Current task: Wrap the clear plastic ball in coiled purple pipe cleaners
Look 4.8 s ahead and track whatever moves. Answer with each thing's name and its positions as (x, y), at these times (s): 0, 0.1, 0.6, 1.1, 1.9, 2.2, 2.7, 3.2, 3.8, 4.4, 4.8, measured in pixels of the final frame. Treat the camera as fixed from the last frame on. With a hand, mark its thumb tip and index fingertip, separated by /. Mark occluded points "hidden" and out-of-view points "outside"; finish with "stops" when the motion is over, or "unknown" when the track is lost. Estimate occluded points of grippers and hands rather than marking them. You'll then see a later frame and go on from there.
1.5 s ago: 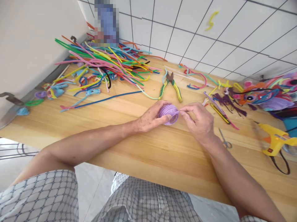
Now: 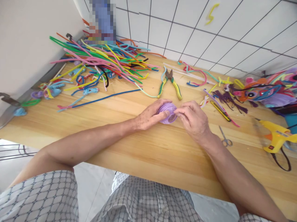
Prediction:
left hand: (169, 113)/(172, 103) (169, 114)/(172, 103) (171, 115)/(172, 108) (170, 118)/(171, 108) (168, 111)/(167, 102) (169, 112)/(169, 102) (167, 110)/(169, 102) (169, 115)/(168, 103) (171, 119)/(172, 105) stops
right hand: (176, 113)/(172, 113) (176, 113)/(172, 114) (177, 113)/(172, 116) (173, 118)/(173, 108) (161, 121)/(173, 107) (163, 121)/(175, 107) (164, 121)/(174, 108) (164, 121)/(173, 108) (174, 113)/(175, 112) (173, 114)/(174, 113) (175, 112)/(175, 112)

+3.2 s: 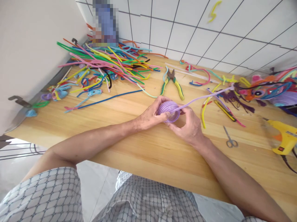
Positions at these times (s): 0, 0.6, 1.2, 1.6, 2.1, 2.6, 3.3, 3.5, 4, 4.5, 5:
left hand: (171, 116)/(170, 103) (172, 119)/(174, 105) (172, 120)/(176, 106) (171, 118)/(171, 105) (171, 118)/(170, 103) (171, 116)/(169, 101) (172, 116)/(169, 101) (170, 112)/(166, 100) (168, 114)/(167, 103) (169, 116)/(170, 103) (169, 117)/(172, 105)
right hand: (166, 121)/(175, 108) (176, 113)/(177, 112) (175, 114)/(176, 113) (177, 112)/(177, 112) (179, 113)/(179, 106) (181, 113)/(175, 112) (180, 113)/(175, 112) (171, 118)/(174, 108) (170, 121)/(173, 107) (170, 122)/(171, 109) (178, 115)/(174, 110)

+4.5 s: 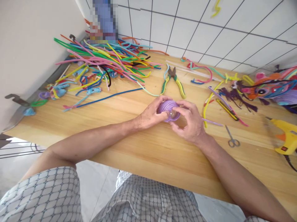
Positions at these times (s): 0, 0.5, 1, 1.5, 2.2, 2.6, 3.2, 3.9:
right hand: (171, 121)/(172, 108) (179, 114)/(175, 108) (169, 120)/(175, 107) stops

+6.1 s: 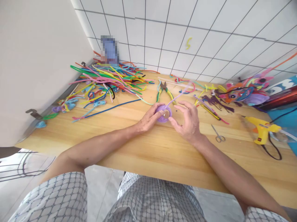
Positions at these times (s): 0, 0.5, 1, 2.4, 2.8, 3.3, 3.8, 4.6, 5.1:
yellow hot glue gun: (262, 128) (262, 128) (261, 119) (187, 107) (188, 107) (188, 107) (188, 106) (188, 105) (192, 103)
right hand: (169, 117)/(173, 105) (256, 139)/(256, 137) (240, 114)/(240, 113) (184, 111)/(185, 111) (186, 112)/(186, 109) (187, 112)/(187, 111) (187, 112)/(187, 112) (187, 111)/(188, 111) (187, 111)/(190, 112)

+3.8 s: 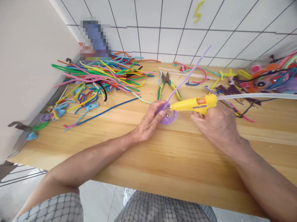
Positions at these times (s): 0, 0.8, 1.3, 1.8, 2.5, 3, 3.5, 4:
yellow hot glue gun: (198, 104) (199, 103) (205, 102) outside (290, 135) stops
left hand: (163, 113)/(167, 102) (164, 113)/(168, 102) (165, 114)/(169, 102) (165, 115)/(170, 104) (166, 116)/(173, 105) (166, 116)/(173, 105) (166, 116)/(172, 105) (165, 115)/(169, 104)
right hand: (197, 112)/(198, 112) (197, 111)/(198, 110) (197, 111)/(202, 112) (265, 117)/(268, 122) (273, 137)/(274, 136) (178, 103)/(173, 101) (178, 108)/(171, 107) (176, 110)/(170, 108)

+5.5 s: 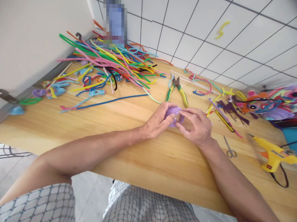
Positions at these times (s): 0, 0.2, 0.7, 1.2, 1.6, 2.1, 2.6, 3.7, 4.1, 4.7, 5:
left hand: (175, 115)/(176, 107) (175, 116)/(177, 108) (176, 117)/(178, 108) (173, 115)/(177, 108) (175, 122)/(179, 108) (176, 117)/(178, 107) (175, 116)/(178, 105) (179, 121)/(178, 107) (179, 122)/(177, 107) (176, 119)/(174, 109) (176, 118)/(174, 108)

